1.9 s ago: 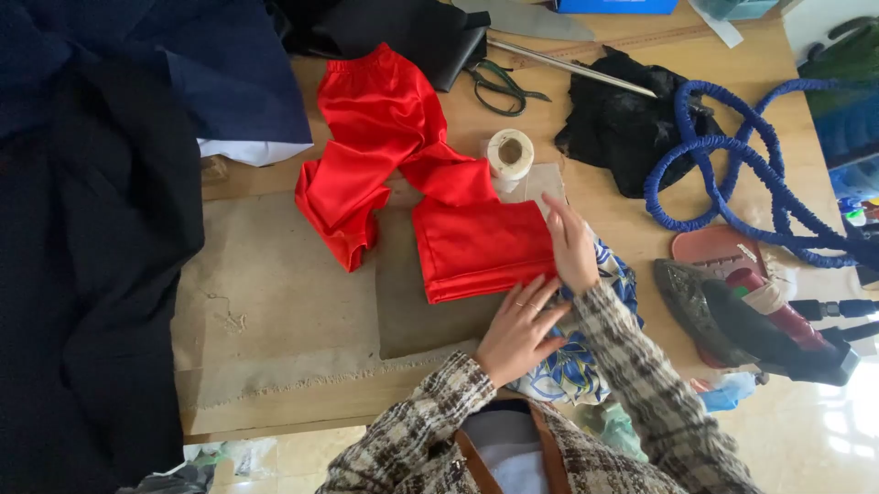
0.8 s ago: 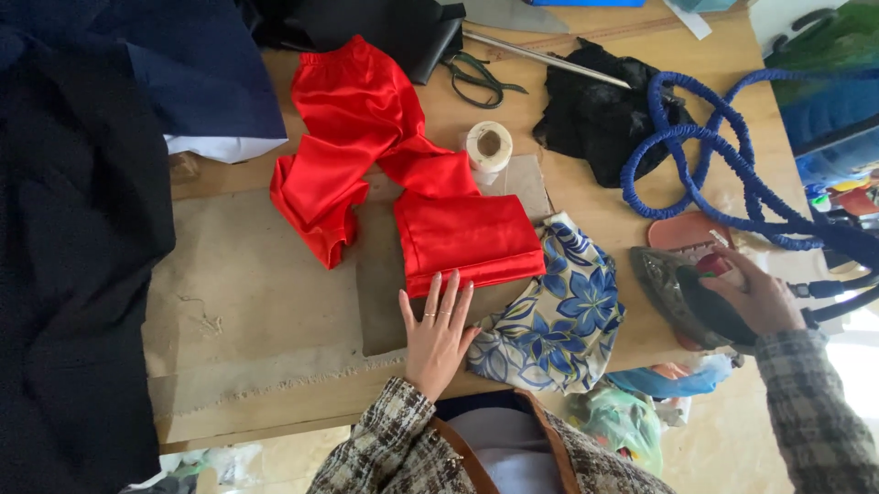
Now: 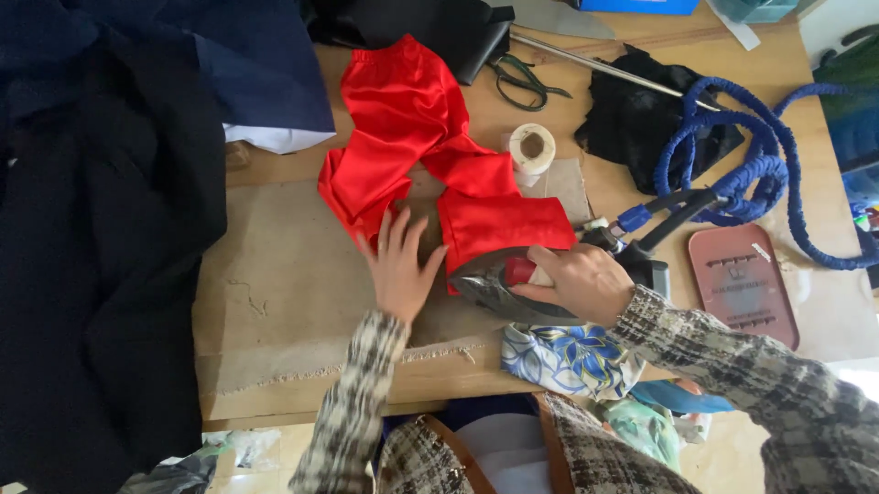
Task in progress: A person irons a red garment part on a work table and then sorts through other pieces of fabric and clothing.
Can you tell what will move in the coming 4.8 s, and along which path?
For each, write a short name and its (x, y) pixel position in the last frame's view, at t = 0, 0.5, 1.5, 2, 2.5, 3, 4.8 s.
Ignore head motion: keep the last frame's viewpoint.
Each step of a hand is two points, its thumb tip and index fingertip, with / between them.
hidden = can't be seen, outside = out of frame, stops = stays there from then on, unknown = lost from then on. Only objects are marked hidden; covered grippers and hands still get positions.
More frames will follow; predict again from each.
steam iron with red handle and blue hose: (538, 285) (531, 259) (523, 296) (545, 267) (533, 276) (531, 273) (677, 310)
left hand: (445, 245)/(424, 220) (446, 221)/(422, 195) (447, 243)/(431, 200) (399, 233)/(394, 211) (394, 256)/(392, 239) (388, 263)/(384, 247) (475, 277)/(475, 250)
right hand: (517, 291)/(535, 260) (510, 252)/(544, 228) (505, 312)/(528, 283) (526, 266)/(557, 242) (513, 282)/(534, 258) (509, 289)/(530, 255) (619, 331)/(630, 311)

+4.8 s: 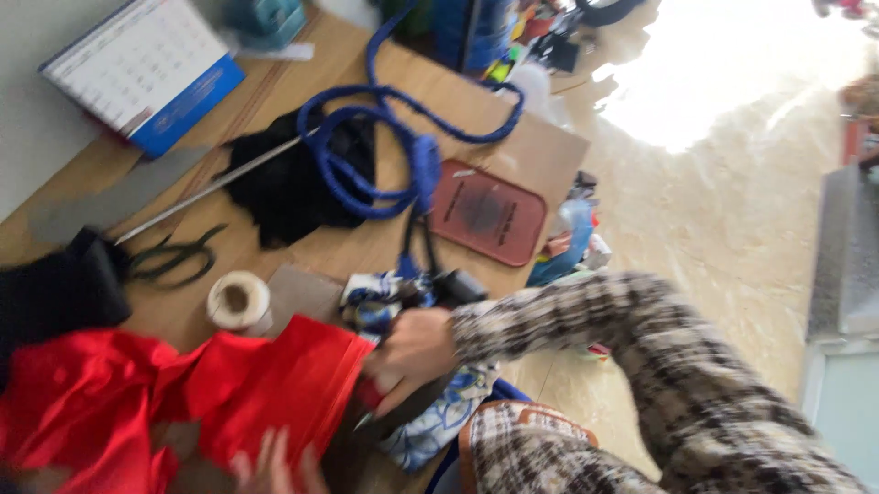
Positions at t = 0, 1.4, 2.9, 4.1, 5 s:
red satin trousers: (179, 391) (175, 390) (166, 380) (186, 388) (162, 413)
steam iron with red handle and blue hose: (385, 391) (475, 233) stops
left hand: (307, 448)/(282, 433) (351, 397)/(337, 403) (20, 448)/(41, 410) (237, 423)/(191, 424) (332, 491)/(286, 464)
right hand: (408, 395)/(407, 360) (383, 448)/(364, 441) (223, 317)/(212, 307) (286, 345)/(295, 332) (379, 385)/(344, 351)

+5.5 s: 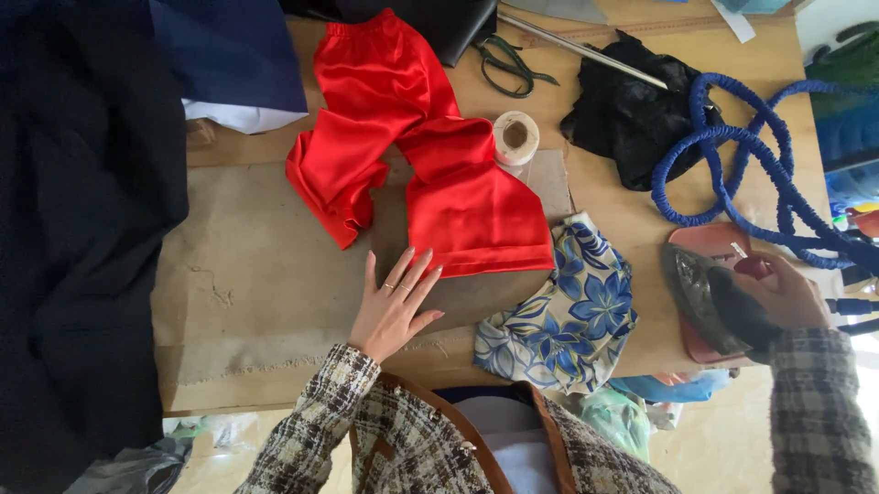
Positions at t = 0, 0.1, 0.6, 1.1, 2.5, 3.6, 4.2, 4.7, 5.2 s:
steam iron with red handle and blue hose: (742, 299) (737, 301) (569, 299) (486, 279) (481, 274) (521, 305) (701, 317) (740, 288) (736, 298)
left hand: (443, 312)/(441, 264) (437, 315)/(434, 269) (426, 318)/(423, 272) (409, 313)/(411, 276) (328, 236)/(333, 228) (365, 269)/(370, 262) (439, 284)/(438, 261) (425, 289)/(419, 263) (416, 293)/(404, 261)
right hand: (737, 275)/(742, 265) (748, 279)/(747, 255) (584, 292)/(573, 274) (482, 287)/(505, 255) (471, 284)/(495, 252) (499, 332)/(511, 297) (709, 284)/(720, 292) (748, 260)/(761, 237) (514, 290)/(513, 273)

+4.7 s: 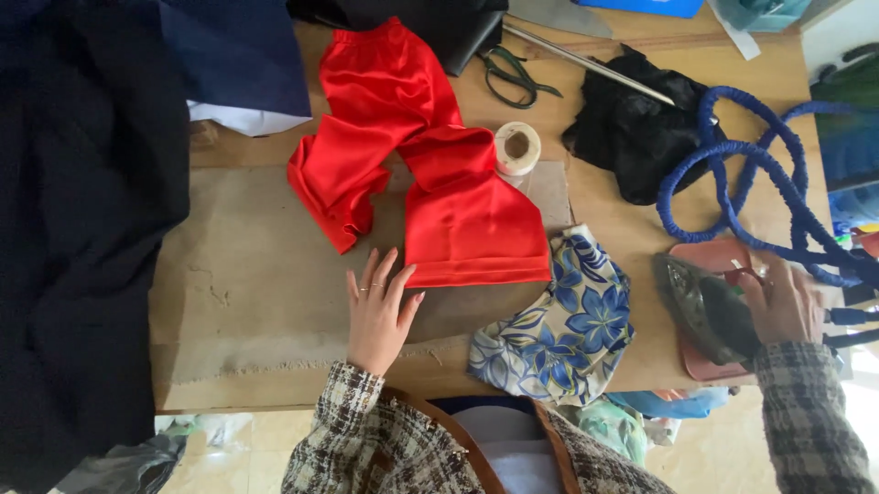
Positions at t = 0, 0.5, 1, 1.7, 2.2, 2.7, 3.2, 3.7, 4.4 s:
blue and white floral cloth: (563, 322) (563, 322) (549, 323) (446, 276) (475, 281) (441, 340) (457, 252) (566, 250) (566, 250)
left hand: (421, 294)/(415, 267) (412, 297)/(401, 265) (406, 297)/(397, 260) (366, 303)/(351, 271) (432, 295)/(428, 257) (444, 247)/(448, 216) (415, 264)/(409, 211) (419, 267)/(407, 213) (465, 278)/(453, 244)
right hand: (748, 277)/(761, 254) (510, 299)/(510, 282) (564, 299)/(591, 275) (416, 296)/(402, 263) (449, 305)/(443, 277) (492, 326)/(477, 310) (435, 283)/(430, 252) (615, 266)/(635, 241) (547, 258)/(552, 249)

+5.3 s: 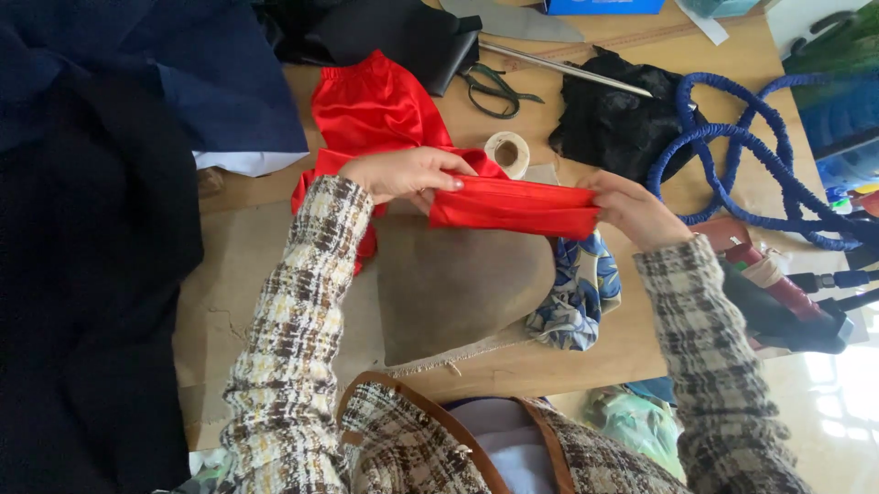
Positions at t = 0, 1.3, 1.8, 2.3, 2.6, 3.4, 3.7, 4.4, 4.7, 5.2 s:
red satin trousers: (433, 185) (372, 152) (408, 180) (420, 167) stops
steam iron with red handle and blue hose: (769, 295) (769, 295) (769, 295) (769, 295) (769, 295) (739, 289) (715, 298) (537, 302) (548, 302) (570, 303)
left hand: (461, 182)/(479, 177) (490, 111)/(509, 98) (459, 268)/(458, 235) (507, 259)/(502, 222) (491, 335)/(491, 287) (476, 350)/(473, 307) (476, 348)/(471, 309) (459, 349)/(448, 312) (454, 344)/(443, 314) (434, 334)/(425, 305)
right hand: (595, 197)/(579, 183) (408, 277)/(411, 253) (548, 267)/(556, 259) (579, 246)/(585, 233) (520, 278)/(516, 245) (738, 265)/(748, 248) (732, 258)/(741, 278) (520, 315)/(536, 274) (530, 310)/(548, 276) (559, 300)/(587, 273)

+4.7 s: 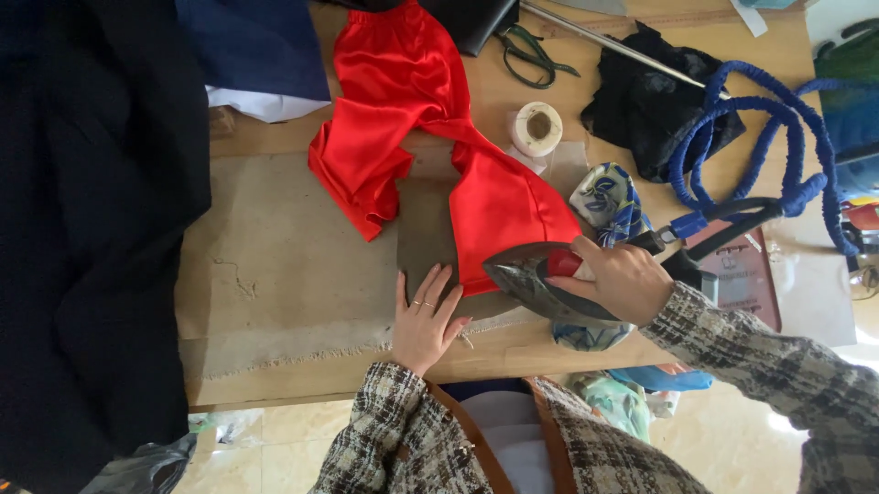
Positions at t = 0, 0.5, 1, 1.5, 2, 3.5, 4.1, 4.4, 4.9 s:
steam iron with red handle and blue hose: (571, 281) (592, 284) (581, 297) (590, 322) (638, 306) (579, 268) (597, 278) (573, 302) (567, 323)
left hand: (472, 316)/(462, 285) (456, 305)/(446, 275) (431, 287)/(414, 258) (426, 287)/(413, 259) (423, 287)/(411, 259) (482, 252)/(485, 213) (481, 251)/(477, 210) (470, 237)/(466, 207) (450, 227)/(453, 200)
right hand: (554, 287)/(575, 255) (582, 281)/(611, 255) (566, 302)/(595, 276) (575, 338)/(597, 309) (635, 283)/(657, 272) (564, 243)/(607, 237) (592, 246)/(628, 247) (557, 299)/(593, 281) (550, 348)/(573, 316)

